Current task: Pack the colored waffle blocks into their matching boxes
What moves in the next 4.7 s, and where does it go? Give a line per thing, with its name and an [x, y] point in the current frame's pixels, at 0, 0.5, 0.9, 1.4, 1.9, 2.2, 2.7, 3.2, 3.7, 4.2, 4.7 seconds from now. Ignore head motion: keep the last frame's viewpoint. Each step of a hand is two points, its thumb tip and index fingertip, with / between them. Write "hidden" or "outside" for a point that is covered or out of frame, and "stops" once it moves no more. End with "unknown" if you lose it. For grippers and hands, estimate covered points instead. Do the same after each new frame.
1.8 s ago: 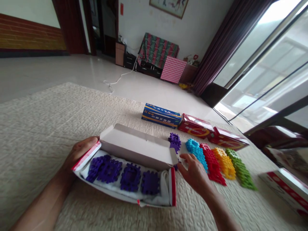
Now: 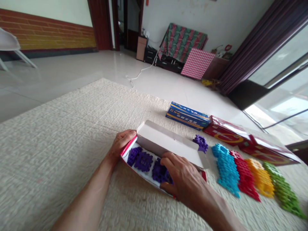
open red and white cardboard box: [161, 159] [160, 160] [161, 163] [151, 156] [143, 153] [140, 152] [153, 155] [156, 158] [156, 157] [157, 158] [160, 159]
purple waffle block: [169, 176] [178, 177] [186, 181] stops
left hand: [136, 133]/[136, 140] [135, 132]/[138, 139] [135, 133]/[136, 139] [132, 139]/[130, 138] unknown
right hand: [163, 180]/[160, 167] [171, 174]/[168, 164] [214, 191]/[206, 184] [206, 193]/[198, 184] [203, 196]/[195, 183] [202, 195]/[195, 182] [201, 192]/[194, 183] [202, 192]/[193, 188] [201, 190]/[193, 184] stops

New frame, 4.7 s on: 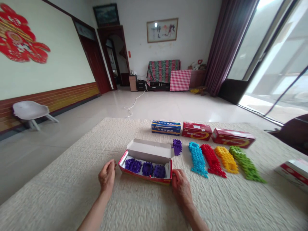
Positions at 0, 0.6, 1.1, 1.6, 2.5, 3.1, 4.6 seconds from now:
open red and white cardboard box: [147, 163] [149, 163] [149, 162] [150, 162] [149, 160] [149, 144] [149, 144]
left hand: [113, 163]/[114, 160] [125, 156]/[127, 155] [115, 163]/[120, 161] [139, 185]/[144, 181] [145, 191]/[153, 187] [144, 189]/[153, 184] [147, 185]/[156, 180]
right hand: [175, 176]/[170, 173] [175, 175]/[171, 172] [176, 175]/[171, 172] [176, 175]/[171, 170] [173, 180]/[172, 167] [180, 167]/[177, 163] [176, 158]/[175, 154]

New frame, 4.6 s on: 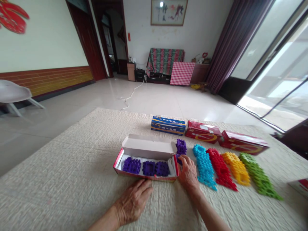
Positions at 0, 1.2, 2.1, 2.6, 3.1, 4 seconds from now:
solid purple waffle block: [180, 160] [179, 159] [178, 161] [178, 160] [168, 152] [150, 138]
left hand: [144, 198]/[155, 191] [161, 168]/[162, 172] [160, 169]/[160, 171] [160, 168]/[162, 170] [157, 164]/[158, 167] [158, 168]/[157, 170]

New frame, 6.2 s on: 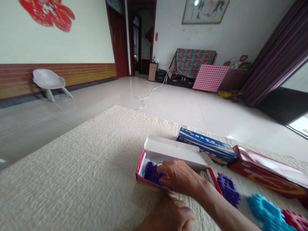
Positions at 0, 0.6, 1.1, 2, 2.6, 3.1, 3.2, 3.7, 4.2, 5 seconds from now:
solid purple waffle block: [164, 178] [172, 183] [176, 181] stops
left hand: [187, 221]/[187, 223] [188, 221]/[186, 224] [188, 221]/[185, 225] [187, 221]/[185, 225] [186, 220]/[185, 225] [186, 221]/[185, 225] [187, 221]/[185, 225] [186, 220]/[184, 226] [188, 220]/[188, 225] [190, 218]/[194, 227]
right hand: [163, 176]/[163, 178] [164, 166]/[165, 172] [186, 181]/[180, 178] [178, 178]/[181, 175] [179, 177]/[180, 176] [180, 179]/[180, 175] [181, 184]/[180, 176] [181, 184]/[182, 181] [202, 166]/[199, 170] [243, 204]/[235, 199]

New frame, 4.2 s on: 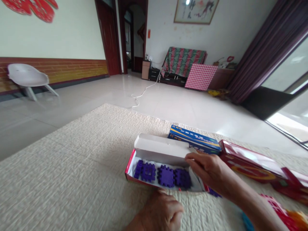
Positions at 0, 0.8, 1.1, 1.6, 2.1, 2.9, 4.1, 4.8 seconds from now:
purple window waffle block: hidden [215, 186] [213, 207] [226, 201] [184, 174] [181, 178] hidden hidden
purple open-center waffle block: hidden hidden [213, 177] [213, 177] [212, 177] [211, 177] [183, 174] [180, 174]
right hand: [188, 161]/[187, 165] [225, 193]/[218, 189] [222, 208]/[215, 199] [227, 210]/[221, 190] [194, 183]/[185, 166] [217, 183]/[207, 169] [195, 183]/[186, 168] [220, 185]/[211, 175]

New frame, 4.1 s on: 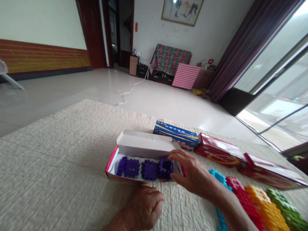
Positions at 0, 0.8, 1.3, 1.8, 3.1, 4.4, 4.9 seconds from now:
purple waffle block: hidden [191, 168] [157, 162] [133, 167] stops
purple waffle block: hidden hidden [190, 168] [190, 168] [164, 170] stops
purple waffle block: hidden hidden hidden hidden [189, 166] [191, 169] [181, 159]
right hand: [176, 173]/[168, 161] [198, 173]/[191, 165] [157, 172]/[153, 161] [140, 170]/[134, 162] [167, 165]/[158, 166] [196, 174]/[188, 164] [183, 167]/[178, 158]

